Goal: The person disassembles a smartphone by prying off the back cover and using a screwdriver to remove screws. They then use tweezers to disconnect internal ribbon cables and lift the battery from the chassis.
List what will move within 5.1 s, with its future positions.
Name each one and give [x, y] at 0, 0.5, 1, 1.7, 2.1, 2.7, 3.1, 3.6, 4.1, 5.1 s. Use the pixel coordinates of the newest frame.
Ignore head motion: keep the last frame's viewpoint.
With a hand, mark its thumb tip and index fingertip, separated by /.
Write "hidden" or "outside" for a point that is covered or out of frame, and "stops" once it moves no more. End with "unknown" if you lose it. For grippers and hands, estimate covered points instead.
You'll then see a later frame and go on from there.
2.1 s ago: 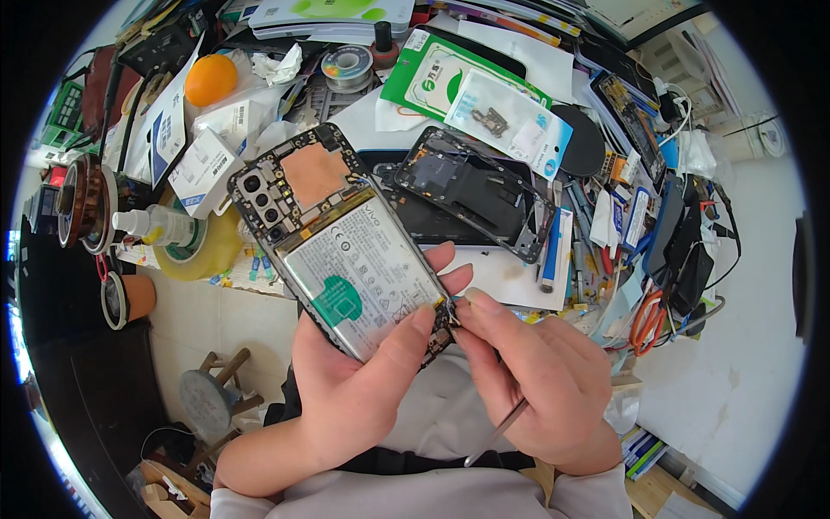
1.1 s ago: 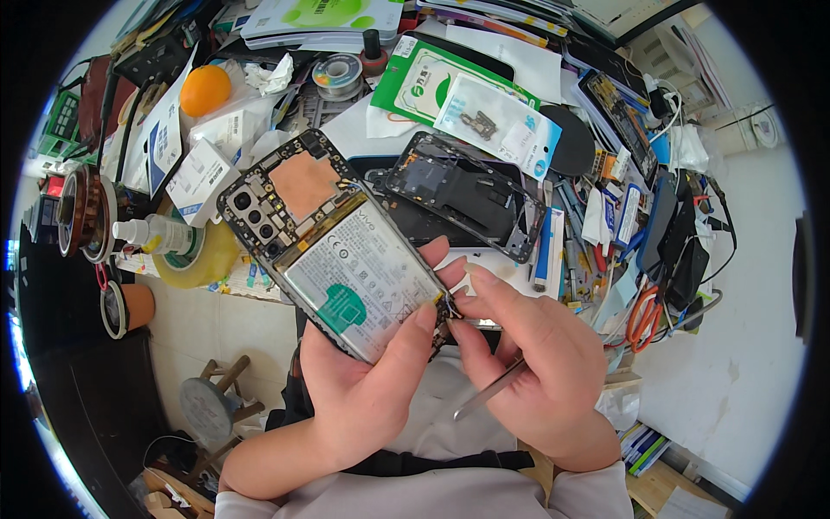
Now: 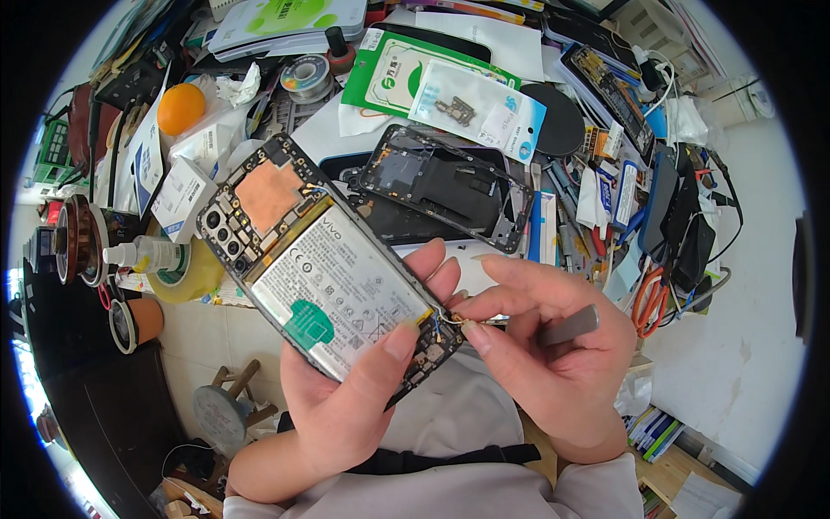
opened smartphone with exposed battery: [326, 266] [325, 270] [328, 272] [340, 283] [359, 288] [376, 296] [393, 303] [403, 293] stops
metal tweezers: [555, 332] [564, 346] [561, 350] [625, 385] [627, 385] [634, 401] [635, 402] [596, 332] [573, 326] [553, 323]
left hand: [400, 335]/[372, 233] [400, 349]/[363, 224] [403, 351]/[351, 226] [414, 387]/[371, 243] [427, 400]/[421, 267] [440, 397]/[445, 277] [447, 398]/[461, 286] [441, 410]/[466, 302] [438, 411]/[467, 302] [434, 433]/[470, 294]
right hand: [476, 334]/[486, 262] [483, 354]/[493, 285] [482, 362]/[491, 293] [734, 370]/[621, 370] [714, 373]/[615, 360] [693, 431]/[608, 376] [648, 424]/[583, 385] [634, 268]/[574, 325] [611, 247]/[563, 317] [590, 237]/[545, 306]

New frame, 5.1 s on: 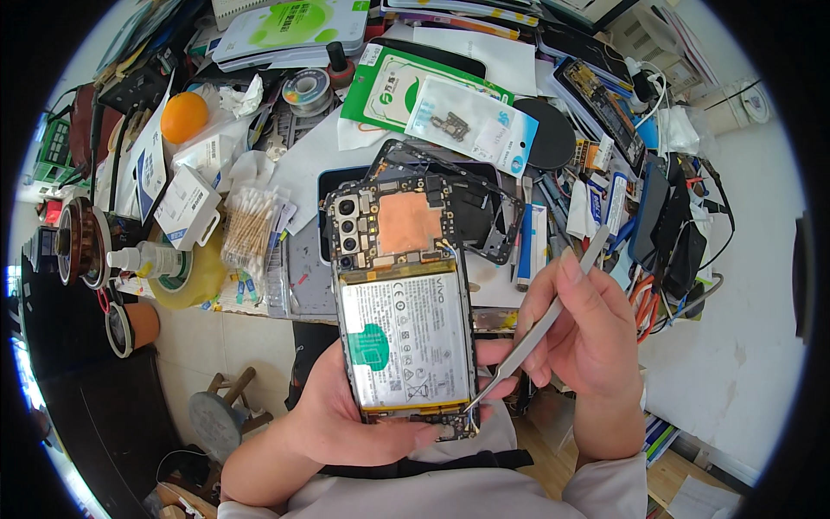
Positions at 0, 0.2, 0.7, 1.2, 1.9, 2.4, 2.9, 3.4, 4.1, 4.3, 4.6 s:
opened smartphone with exposed battery: [402, 302] [404, 302] [402, 308] [389, 298] [394, 307] [399, 311] [357, 298] [351, 291] [360, 284] stops
metal tweezers: [541, 330] [541, 327] [538, 333] [559, 341] [528, 339] [524, 343] [630, 324] [536, 344] [572, 437] [560, 448] [560, 448]
left hand: [428, 434]/[461, 303] [418, 429]/[458, 301] [407, 431]/[463, 300] [394, 431]/[423, 279] [396, 420]/[448, 293] [384, 430]/[435, 281] [397, 423]/[397, 262] [402, 407]/[392, 257] [402, 386]/[420, 264] [397, 382]/[417, 257] [404, 389]/[393, 247]
right hand: [576, 248]/[534, 314] [573, 251]/[526, 311] [580, 256]/[528, 314] [611, 290]/[551, 323] [575, 268]/[515, 320] [571, 274]/[514, 327] [641, 307]/[600, 339] [468, 383]/[467, 314] [565, 452]/[585, 436] [531, 458]/[559, 435] [531, 453]/[551, 430]

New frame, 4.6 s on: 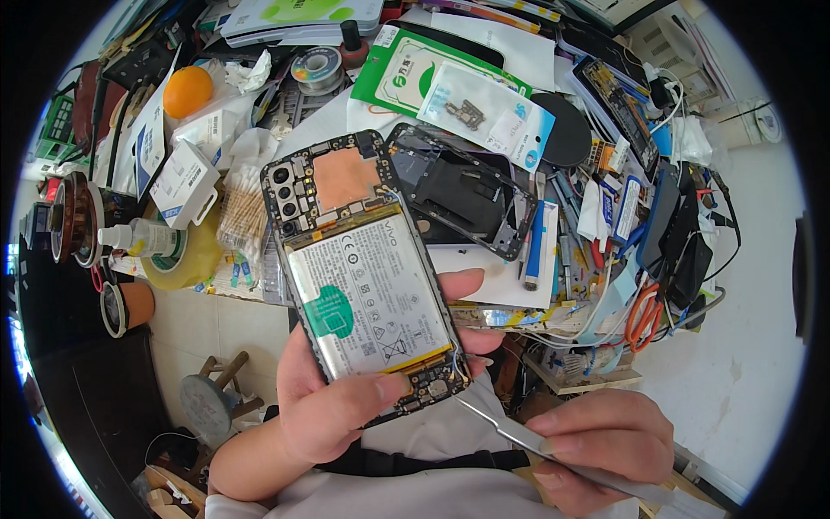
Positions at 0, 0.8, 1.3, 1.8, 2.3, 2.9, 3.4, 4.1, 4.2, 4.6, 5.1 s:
opened smartphone with exposed battery: [358, 269] [366, 271] [363, 275] [344, 276] [284, 290] [389, 425] [397, 407] [389, 415] [388, 415] [386, 414] [392, 423]
metal tweezers: [567, 458] [502, 457] [493, 457] [513, 454] [514, 359] [548, 347] [628, 365] [501, 428] stops
left hand: [407, 391]/[400, 235] [374, 379]/[436, 252] [370, 378]/[438, 256] [368, 390]/[425, 264] [390, 363]/[302, 202] [328, 335]/[422, 311] [389, 374]/[445, 361] [363, 386]/[445, 360] [362, 385]/[446, 360] [356, 382]/[448, 369] [355, 403]/[445, 377]
right hand: [534, 461]/[560, 441] [484, 461]/[505, 467] [475, 465]/[492, 471] [499, 472]/[513, 467] [445, 414]/[453, 329] [490, 398]/[449, 317] [594, 363]/[559, 337] [483, 437]/[499, 418] [481, 437]/[496, 419] [481, 441]/[497, 414] [485, 447]/[500, 422]

